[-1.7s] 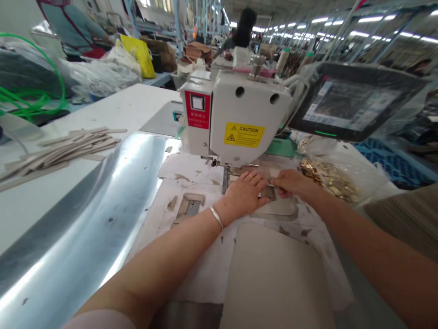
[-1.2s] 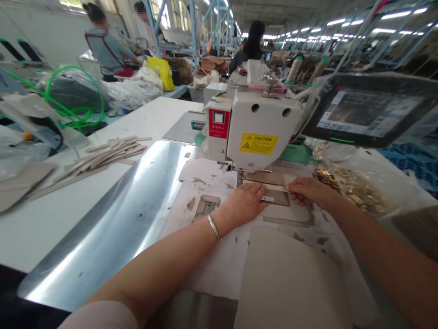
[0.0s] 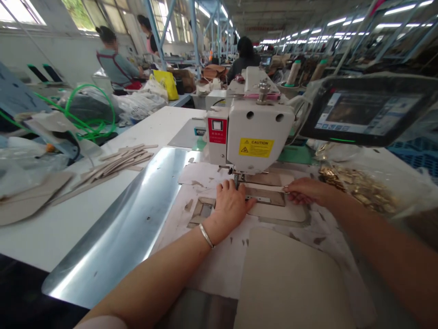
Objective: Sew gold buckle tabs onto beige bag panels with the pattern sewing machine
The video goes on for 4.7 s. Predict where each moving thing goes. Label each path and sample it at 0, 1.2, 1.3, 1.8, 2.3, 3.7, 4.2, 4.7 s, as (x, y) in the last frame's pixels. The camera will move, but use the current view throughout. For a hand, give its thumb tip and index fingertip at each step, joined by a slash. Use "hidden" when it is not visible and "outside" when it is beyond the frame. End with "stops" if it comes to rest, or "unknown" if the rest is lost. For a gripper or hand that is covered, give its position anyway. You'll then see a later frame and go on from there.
beige bag panel: (277, 199) (254, 193) (258, 194) (280, 197) (282, 196) hidden hidden hidden
beige bag panel: (293, 283) (293, 283) (293, 283) (293, 283) (293, 283) (337, 298) (286, 202) (275, 196)
gold buckle: (285, 190) (264, 183) (268, 184) (290, 187) (290, 188) hidden hidden hidden
beige strap tab: (266, 187) (248, 181) (251, 182) (269, 184) (269, 185) hidden hidden hidden
left hand: (254, 199)/(241, 190) (235, 194)/(224, 183) (238, 196)/(226, 183) (253, 209)/(243, 194) (286, 259)/(276, 232) (289, 249)/(280, 238) (288, 261)/(281, 231) (277, 250)/(261, 216)
right hand: (283, 191)/(286, 192) (263, 183)/(265, 185) (267, 183)/(269, 185) (288, 187)/(290, 188) (287, 190)/(291, 190) (366, 275)/(354, 261) (314, 195)/(310, 194) (289, 186)/(289, 185)

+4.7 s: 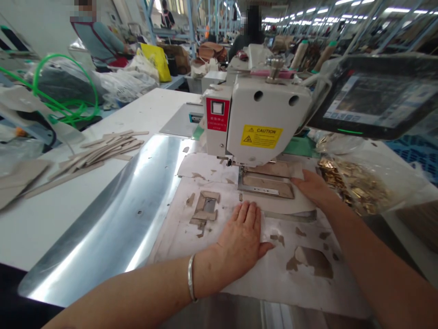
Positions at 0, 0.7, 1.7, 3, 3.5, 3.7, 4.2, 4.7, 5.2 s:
gold buckle: hidden hidden hidden hidden hidden (351, 203) (289, 196) (277, 196) (292, 185)
beige strap tab: hidden hidden hidden hidden hidden hidden (246, 191) (264, 187) (280, 183)
left hand: (275, 244)/(260, 209) (269, 231)/(266, 212) (265, 230)/(265, 211) (192, 188)/(190, 189) unknown
right hand: (288, 179)/(288, 178) (304, 228)/(297, 207) (298, 204)/(299, 189) unknown

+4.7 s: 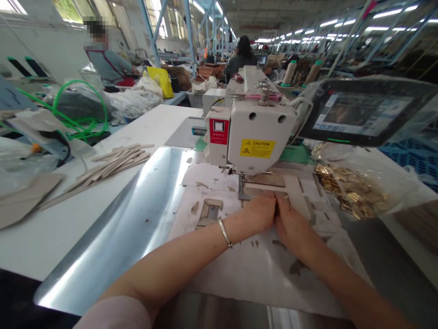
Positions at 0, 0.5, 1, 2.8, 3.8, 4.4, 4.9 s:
beige bag panel: (281, 189) (281, 200) (281, 200) (282, 201) (282, 201) (274, 199) (248, 196)
gold buckle: (276, 202) (290, 191) (281, 186) hidden (287, 189) (283, 190) (260, 187)
beige strap tab: (264, 194) (278, 190) (270, 187) (281, 189) (270, 189) (263, 187) (240, 184)
left hand: (269, 206)/(272, 199) (279, 212)/(269, 189) (275, 211)/(259, 186) (280, 207)/(277, 188) (271, 214)/(260, 195) (248, 199)/(238, 188) (225, 197)/(217, 186)
right hand: (276, 212)/(268, 198) (285, 191)/(293, 196) (274, 185)/(285, 190) unknown

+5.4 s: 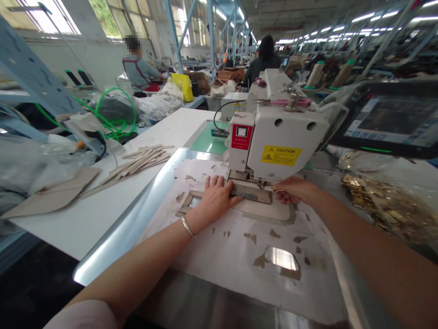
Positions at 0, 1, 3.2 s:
beige bag panel: (261, 198) (300, 205) hidden
gold buckle: (273, 189) (310, 197) hidden
beige strap tab: (253, 186) (286, 191) hidden
left hand: (240, 198)/(231, 187) (270, 227)/(264, 208) (273, 235)/(273, 230)
right hand: (274, 189)/(276, 192) (309, 195)/(312, 198) unknown

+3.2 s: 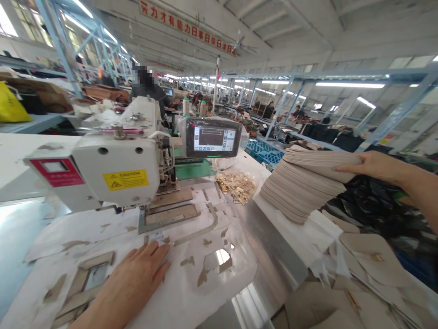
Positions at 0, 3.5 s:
stack of beige bag panels: (323, 163) (214, 262)
left hand: (162, 260)/(169, 252) outside/(254, 314)
right hand: (335, 166)/(341, 161) (243, 258)/(239, 280)

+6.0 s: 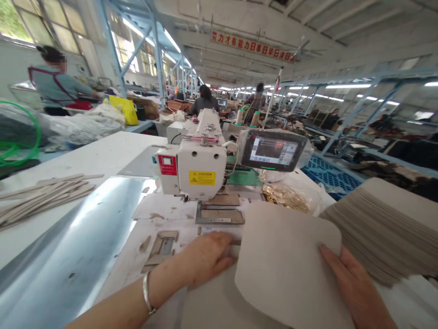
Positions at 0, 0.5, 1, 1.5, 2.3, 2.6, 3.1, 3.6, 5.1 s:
stack of beige bag panels: (229, 302) (241, 310) stops
beige bag panel: (291, 265) (262, 218) (260, 213) (236, 218) (232, 219) (230, 219) stops
left hand: (234, 256)/(234, 243) (212, 245)/(221, 242) (208, 255)/(223, 249) (205, 256)/(217, 245) (205, 252)/(214, 245) (206, 252)/(214, 245) (206, 253)/(214, 244) (207, 253)/(215, 244) (156, 221)/(163, 213)
right hand: (321, 245)/(312, 238) (270, 204)/(267, 204) (269, 200)/(266, 201) (244, 200)/(244, 198) (259, 232)/(256, 231) (253, 226)/(251, 216) (256, 227)/(250, 218) (254, 224)/(250, 217) unknown

